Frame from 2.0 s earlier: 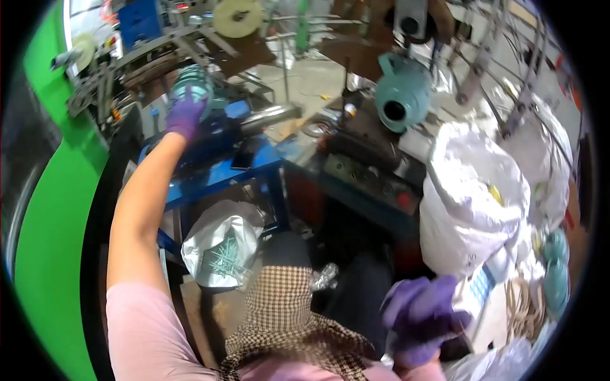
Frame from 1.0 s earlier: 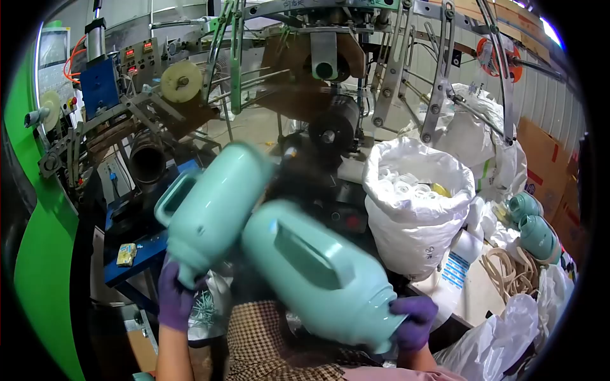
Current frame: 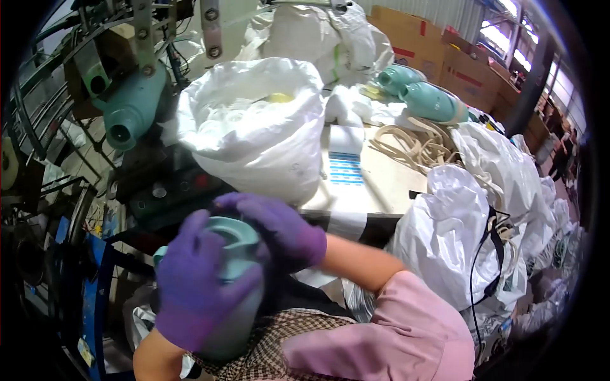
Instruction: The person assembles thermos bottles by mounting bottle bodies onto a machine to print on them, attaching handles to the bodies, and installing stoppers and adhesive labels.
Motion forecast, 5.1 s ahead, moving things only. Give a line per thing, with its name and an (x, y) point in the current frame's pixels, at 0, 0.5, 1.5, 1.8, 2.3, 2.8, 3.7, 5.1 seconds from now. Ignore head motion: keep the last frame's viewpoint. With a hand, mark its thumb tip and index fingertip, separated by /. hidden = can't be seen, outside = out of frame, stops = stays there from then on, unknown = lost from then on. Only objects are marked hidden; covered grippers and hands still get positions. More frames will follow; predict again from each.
teal thermos body: (221, 286) (207, 308) (189, 307) (189, 307) (189, 308) (184, 315) (271, 262) hidden
beige curved handle: hidden (387, 137) (103, 235) (115, 221) (106, 231) (118, 239) (237, 295) hidden
left hand: (247, 273)/(222, 241) (139, 256)/(144, 254) (99, 270)/(99, 266) (109, 265)/(115, 256) (120, 288)/(130, 291) (133, 303)/(122, 275) (198, 360)/(183, 347) outside
right hand: (243, 226)/(230, 207) (386, 161)/(388, 158) (155, 255)/(143, 215) (162, 241)/(153, 235) (161, 249)/(157, 254) (158, 269)/(142, 251) (293, 174)/(285, 164) (182, 293)/(170, 290)

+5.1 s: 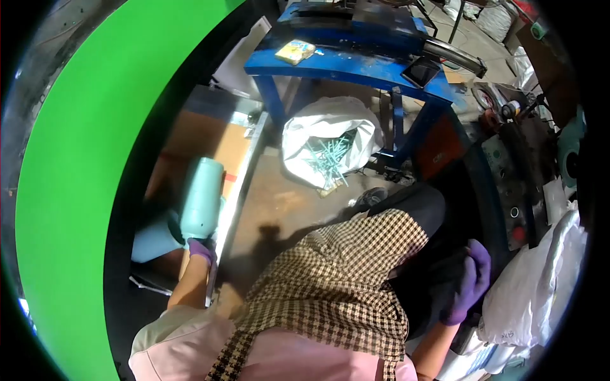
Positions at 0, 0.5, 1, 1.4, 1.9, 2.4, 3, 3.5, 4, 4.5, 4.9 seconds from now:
teal thermos body: (201, 200) (208, 178) (208, 178) (208, 178) (208, 178) (208, 178) (208, 178) (208, 178) (208, 178) (196, 202) (203, 169)
white bag of teal plastic scraps: (331, 143) (331, 141) (342, 123) (345, 131) (345, 134) (343, 127) (334, 130) stops
left hand: (191, 230)/(205, 226) (301, 194)/(300, 193) (289, 110)/(289, 101) (341, 125)/(341, 112) (343, 115)/(339, 107) (361, 141)/(357, 145) (324, 144)/(324, 135) (326, 107)/(327, 103) (299, 170)/(300, 169) (188, 235)/(205, 231) (189, 196)/(185, 195)
right hand: (465, 260)/(468, 246) (349, 155)/(355, 146) (385, 113)/(386, 115) (380, 121)/(383, 115) (383, 128)/(384, 118) (384, 124)/(385, 115) (382, 120)/(383, 110) (369, 126)/(366, 107) (358, 138)/(352, 123) (358, 172)/(348, 149) (388, 265)/(388, 242)

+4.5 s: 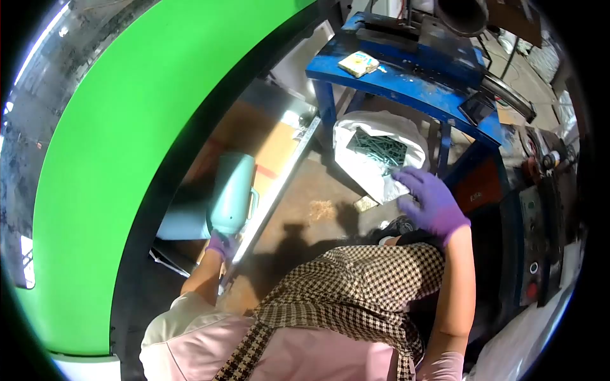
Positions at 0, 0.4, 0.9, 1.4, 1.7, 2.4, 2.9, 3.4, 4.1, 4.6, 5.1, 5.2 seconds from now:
teal thermos body: (232, 194) (248, 165) (433, 279) (447, 226) (438, 184) (467, 284) (490, 290) (483, 274) (496, 307) (482, 310) stops
teal plastic sprue: hidden (204, 194) (414, 293) hidden hidden hidden hidden hidden hidden hidden hidden hidden
left hand: (216, 224)/(234, 224) (227, 188)/(223, 186) (392, 297)/(419, 262) (407, 229)/(419, 188) (397, 183)/(401, 136) (411, 279)/(424, 215) (424, 290)/(453, 232) (420, 297)/(455, 266) (394, 326)/(404, 334) (385, 325)/(397, 348) (393, 319)/(401, 342) (393, 321)/(398, 345)
right hand: (405, 202)/(400, 178) (415, 302)/(421, 281) (382, 301)/(401, 282) (418, 322)/(444, 300) unknown

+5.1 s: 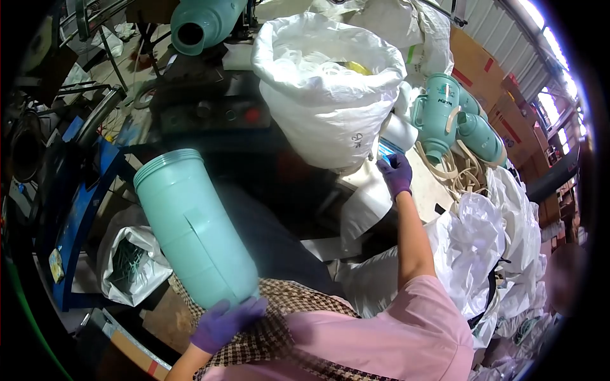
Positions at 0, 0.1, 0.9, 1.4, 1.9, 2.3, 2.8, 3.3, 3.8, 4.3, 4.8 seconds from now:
teal thermos body: (205, 21) (205, 21) (205, 21) (205, 21) (205, 21) (205, 21) (180, 215) (201, 243) (206, 248) (195, 250) (193, 243)
teal thermos body: (195, 231) (194, 230) (197, 231) (101, 266) (16, 149) (21, 164) stops
beige curved handle: hidden hidden hidden hidden hidden hidden hidden (435, 190) (422, 106) (144, 110) (159, 133)
small blue and white label: (386, 160) (383, 162) (190, 192) hidden hidden hidden hidden hidden hidden hidden hidden
left hand: (228, 305)/(253, 296) (229, 305)/(256, 298) (241, 306)/(254, 293) (132, 332)/(109, 314) (38, 174)/(28, 145) (61, 174)/(46, 134) (206, 282)/(159, 265) (136, 170)/(139, 158) (181, 178)/(162, 150) (137, 182)/(141, 164) (153, 183)/(154, 182)
right hand: (380, 163)/(387, 162) (383, 167)/(387, 166) (194, 187)/(201, 175) (144, 200)/(141, 166) (174, 238)/(165, 229) (202, 75)/(195, 52) (237, 297)/(213, 277) (443, 170)/(445, 167) (450, 110)/(440, 100) (198, 127)/(196, 101) (204, 149)/(192, 148)

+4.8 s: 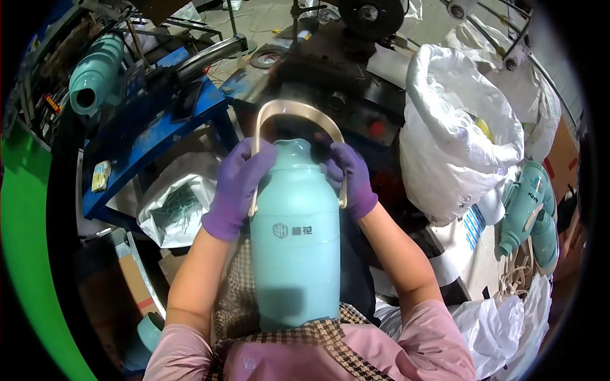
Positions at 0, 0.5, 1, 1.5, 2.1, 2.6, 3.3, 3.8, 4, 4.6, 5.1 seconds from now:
teal thermos body: (295, 243) (273, 248) (288, 246) (521, 218) (565, 198) (565, 214) stops
teal thermos body: (96, 74) (96, 74) (96, 74) (96, 74) (96, 74) (85, 103) outside (375, 3) (373, 5) (369, 10) (369, 10)
teal thermos body: hidden (144, 344) (144, 344) (144, 344) (144, 344) (144, 344) (144, 344) (144, 344) (144, 344) (139, 340) (177, 248)
teal thermos body: (143, 343) (143, 343) (143, 343) (143, 343) (143, 343) (143, 343) (143, 343) (143, 343) outside (130, 344) (130, 344)
beige curved handle: (297, 108) (296, 94) (296, 283) (531, 288) hidden hidden hidden hidden hidden hidden hidden
left hand: (275, 159)/(274, 157) (262, 192)/(260, 186) (221, 225)/(247, 226) (198, 251)/(193, 239) (169, 140)/(162, 100) (100, 165)/(71, 133) (389, 25)/(364, 9) (188, 299)/(183, 291) (179, 376)/(183, 374) (151, 355)/(150, 352) (186, 330)/(163, 298)
right hand: (335, 146)/(321, 138) (349, 180)/(335, 142) (308, 148)/(294, 141) (493, 274)/(497, 258) (553, 186)/(554, 179) (451, 233)/(456, 221) (305, 246)/(290, 233) (334, 230)/(320, 218) (331, 228)/(323, 213) (323, 230)/(313, 218) (239, 278)/(227, 230)

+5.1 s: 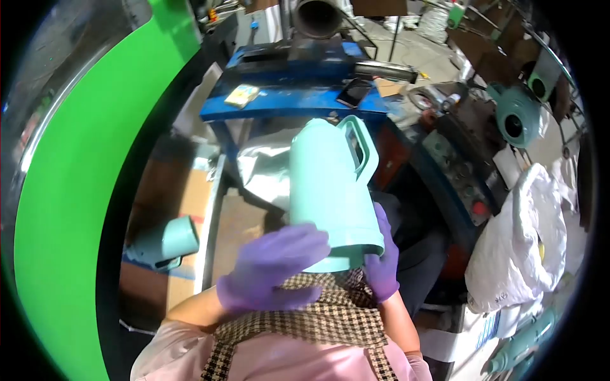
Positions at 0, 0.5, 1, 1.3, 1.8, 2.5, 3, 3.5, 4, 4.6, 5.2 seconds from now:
teal thermos body: (332, 195) (322, 210) (289, 193) (322, 209) (308, 168) (337, 212) (363, 219) (359, 213) (366, 216) (363, 211) (391, 242)
left hand: (304, 261)/(312, 222) (217, 169)/(258, 155) (318, 235)/(312, 198) (346, 240)/(347, 217) (310, 179)/(298, 148) (329, 229)/(328, 190) (364, 235)/(365, 211) (356, 241)/(365, 221) (368, 250)/(378, 226) (371, 242)/(380, 220) (337, 296)/(346, 308)
right hand: (355, 248)/(374, 208) (364, 240)/(361, 222) (340, 266)/(340, 247) (328, 266)/(333, 237) (441, 269)/(456, 248) (546, 223)/(547, 220) (366, 270)/(369, 261) (343, 252)/(347, 241) (353, 255)/(355, 249) (352, 261)/(353, 248) (479, 338)/(485, 337)

